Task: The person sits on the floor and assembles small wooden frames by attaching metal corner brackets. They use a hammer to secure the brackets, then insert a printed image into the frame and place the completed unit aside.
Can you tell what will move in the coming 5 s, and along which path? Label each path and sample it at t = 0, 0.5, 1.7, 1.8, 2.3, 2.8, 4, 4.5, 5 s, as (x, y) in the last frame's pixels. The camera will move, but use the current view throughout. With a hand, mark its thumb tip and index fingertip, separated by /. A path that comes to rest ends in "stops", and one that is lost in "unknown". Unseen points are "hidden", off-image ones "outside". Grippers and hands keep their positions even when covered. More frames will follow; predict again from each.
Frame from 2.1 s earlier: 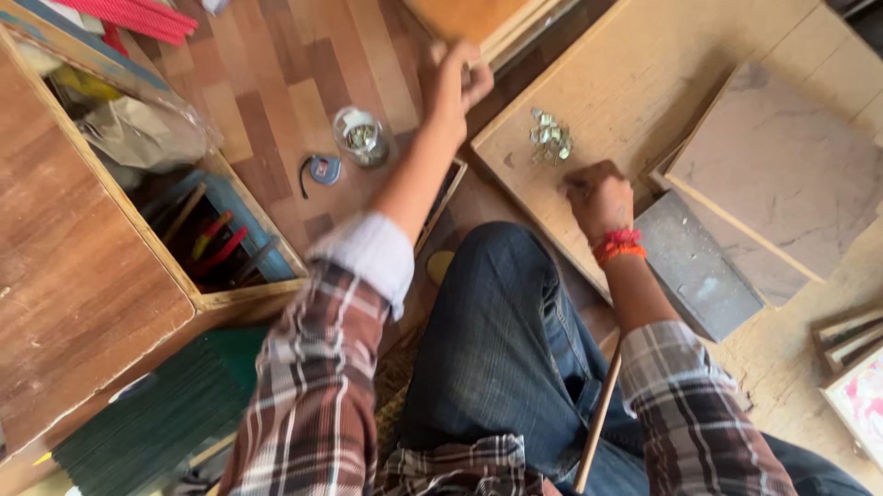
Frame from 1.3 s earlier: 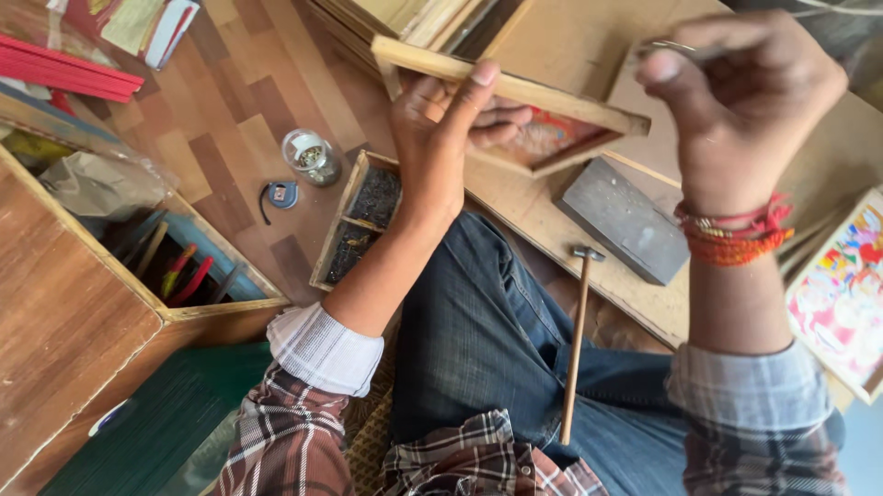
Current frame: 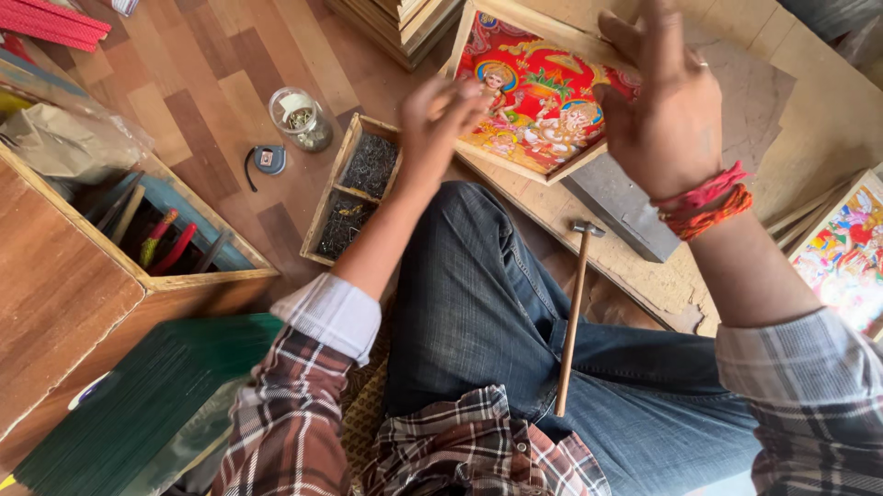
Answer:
wooden picture frame with orange-brown back and red print: (538, 96) (532, 85) (650, 158) (650, 158) (650, 158) (650, 158) (641, 164) (776, 215) (873, 256)
small hammer with wooden handle: (574, 317) (574, 317) (574, 317) (574, 317) (675, 260) (651, 254) (592, 309) (572, 311) (572, 311)
small metal hanger bracket: hidden hidden (630, 193) (630, 193) hidden hidden (602, 195) (701, 251) (837, 326)
left hand: (473, 89)/(476, 94) (380, 181)/(381, 166) (576, 156)/(584, 151) (614, 172)/(616, 169) (623, 184)/(623, 179) (618, 185)/(619, 178) (593, 155)/(582, 104) (746, 236)/(746, 150) (423, 41)/(411, 15)
right hand: (612, 90)/outside (618, 60)/(608, 16) (633, 221)/(649, 192) (587, 286)/(623, 245) (653, 322)/(682, 291) (638, 316)/(661, 284) (595, 343)/(598, 307) (681, 245)/(708, 233) (780, 291)/(761, 281)

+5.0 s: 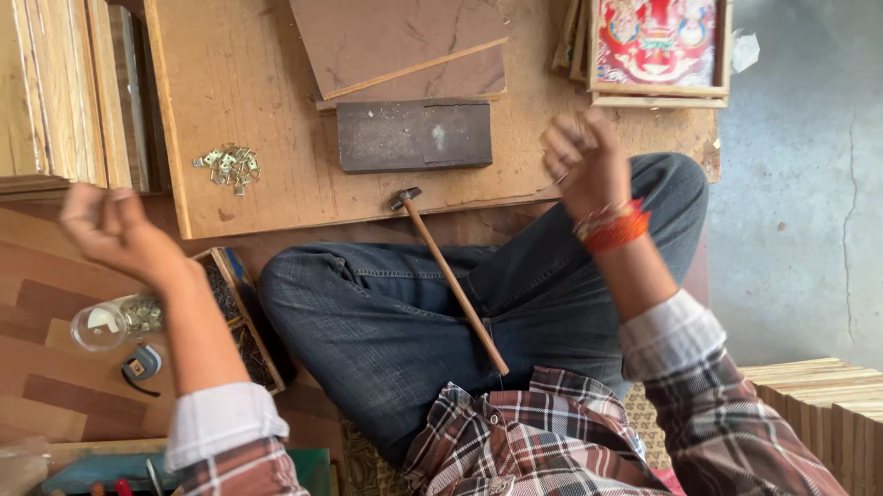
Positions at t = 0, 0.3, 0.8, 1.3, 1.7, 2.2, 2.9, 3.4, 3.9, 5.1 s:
wooden picture frame with pale back and multicolored print: (17, 83) (17, 83) outside outside (137, 161) (204, 153) (199, 178) (195, 189) (205, 186) (210, 160)
small metal hanger bracket: hidden hidden hidden hidden (297, 54) hidden hidden (148, 121) (141, 120) hidden
left hand: (125, 190)/(91, 181) (46, 155)/(26, 157) (15, 169)/(13, 179) outside (122, 242)/(125, 214) (234, 220)/(273, 222) (148, 131)/(104, 93) (142, 138)/(134, 130) (151, 141)/(134, 133) (232, 292)/(217, 271)
right hand: (591, 114)/(581, 110) (444, 172)/(437, 154) (252, 154)/(245, 142) (254, 146)/(263, 139) (302, 41)/(297, 30) (289, 12)/(289, 3) (278, 72)/(284, 70) (150, 98)/(134, 84) (154, 92)/(106, 84) (268, 68)/(192, 42)

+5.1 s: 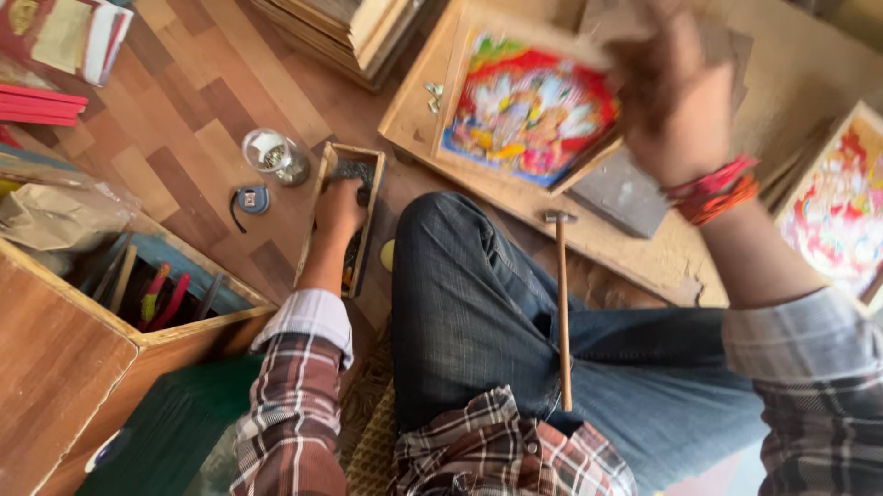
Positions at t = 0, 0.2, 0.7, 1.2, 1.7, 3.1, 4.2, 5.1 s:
wooden picture frame with pale back and multicolored print: (527, 107) (619, 71) (617, 148) (621, 168) (621, 168) (621, 168) (621, 168) (721, 176)
small hammer with wooden handle: (563, 310) (563, 310) (563, 310) (563, 310) (563, 310) (636, 254) (641, 261) (565, 309)
left hand: (358, 203)/(361, 180) (357, 202)/(358, 187) (379, 152)/(375, 151) (548, 157)/(551, 150) (351, 177)/(360, 161) (610, 182)/(604, 173) (585, 175)/(603, 153) (683, 183)/(673, 116)
right hand: (650, 80)/(640, 35) (755, 66)/(763, 54) (630, 200)/(629, 172) (555, 332)/(586, 280) (552, 327)/(564, 289) (641, 301)/(656, 268) (642, 308)/(658, 274) (732, 247)/(751, 233)

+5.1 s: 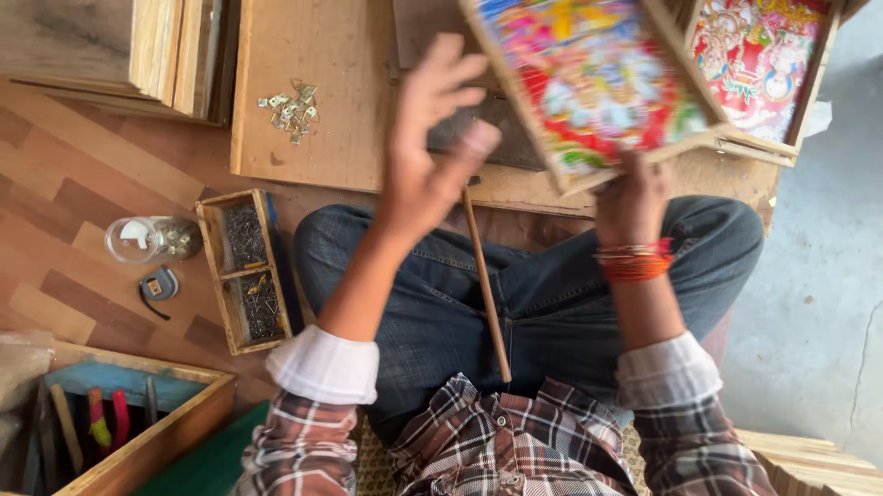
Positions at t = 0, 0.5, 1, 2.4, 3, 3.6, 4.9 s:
wooden picture frame with pale back and multicolored print: (586, 76) hidden hidden (641, 114) stops
wooden picture frame with gray-brown back and goddess print: (69, 39) hidden hidden (30, 260) (183, 248) (274, 225) (257, 154)
small metal hanger bracket: hidden hidden hidden (333, 112) (343, 90) (351, 90) (233, 139)
left hand: (495, 133)/(452, 63) (138, 70)/(50, 75) (86, 86)/(89, 86) (72, 270)/(80, 245) (202, 252)/(212, 235) (296, 246)/(306, 230) (248, 140)/(267, 128)
right hand: (623, 148)/(641, 122) (592, 141)/(595, 123) (335, 97)/(320, 80) (344, 113)/(338, 103) (353, 84)/(345, 80) (355, 85)/(351, 78) (234, 124)/(230, 116)

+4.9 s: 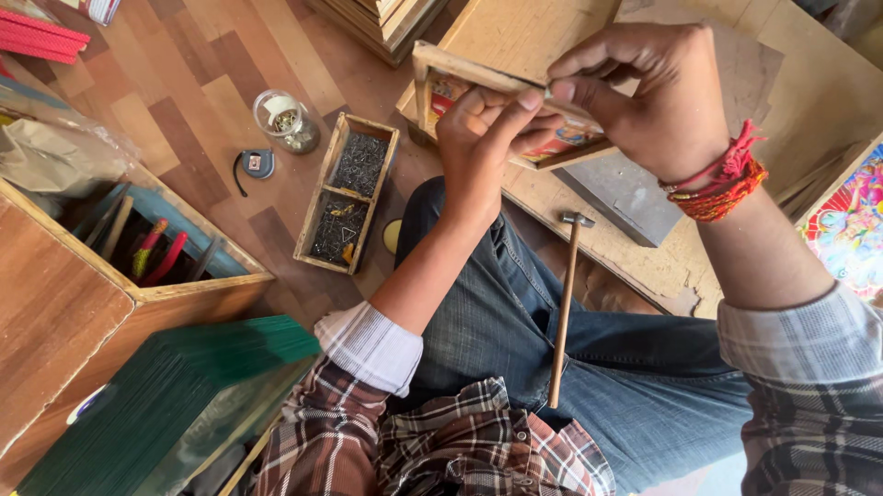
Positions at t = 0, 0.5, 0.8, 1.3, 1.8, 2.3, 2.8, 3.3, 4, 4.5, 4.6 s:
wooden picture frame with gray-brown back and goddess print: (510, 110) (507, 103) (526, 101) (599, 199) (527, 198) (550, 174) (519, 170) (523, 169) (522, 144) (518, 136) (517, 132)
small metal hanger bracket: (548, 91) (583, 68) (604, 55) (663, 108) (717, 157) (614, 168) (575, 174) (565, 179) (559, 121) (565, 110) (567, 107)
left hand: (529, 97)/(534, 96) (536, 74)/(540, 77) (467, 122)/(498, 127) (478, 145)/(499, 156) (538, 208)/(540, 201) (550, 173)/(561, 197) (566, 187)/(555, 189) (558, 200)/(550, 193) (549, 120)/(555, 153) (550, 107)/(569, 129) (552, 100)/(575, 127)
right hand: (559, 81)/(563, 74) (578, 56)/(571, 49) (630, 51)/(628, 51) (796, 150)/(801, 147) (728, 158)/(731, 157) (624, 163)/(633, 160) (591, 171)/(599, 172) (574, 178)/(602, 152) (592, 114)/(638, 46) (586, 100)/(604, 71) (583, 116)/(583, 89)

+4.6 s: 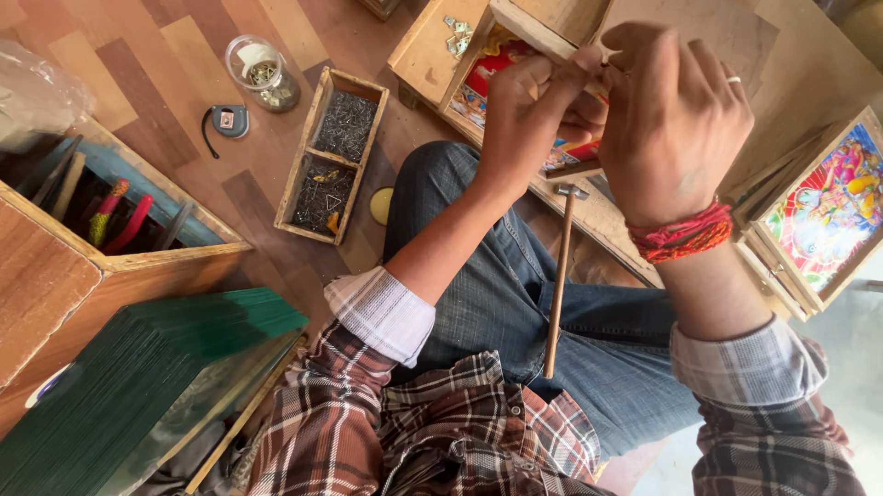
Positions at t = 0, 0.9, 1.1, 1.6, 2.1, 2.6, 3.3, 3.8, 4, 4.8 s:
wooden picture frame with gray-brown back and goddess print: (538, 90) (561, 106) (560, 98) (557, 101) (564, 95) (575, 87) (676, 86) (673, 89) (673, 90) (662, 142)
small hammer with wooden handle: (560, 280) (560, 280) (560, 280) (560, 280) (560, 280) (560, 280) (560, 280) (560, 280) (560, 280) (580, 299)
left hand: (582, 54)/(598, 87) (602, 78)/(600, 89) (590, 75)/(596, 93) (591, 94)/(590, 97) (582, 97)/(578, 103) (359, 132)/(361, 123) (356, 138)/(358, 132) (357, 138)/(353, 134) (352, 134)/(354, 124) (619, 155)/(621, 149)
right hand: (621, 71)/(627, 40) (642, 125)/(720, 49) (638, 112)/(633, 93) (631, 113)/(634, 86) (630, 102)/(671, 36) (642, 82)/(683, 16) (820, 54)/(831, 24) (760, 96)/(752, 90) (702, 137)/(697, 117) (584, 318)/(618, 270)

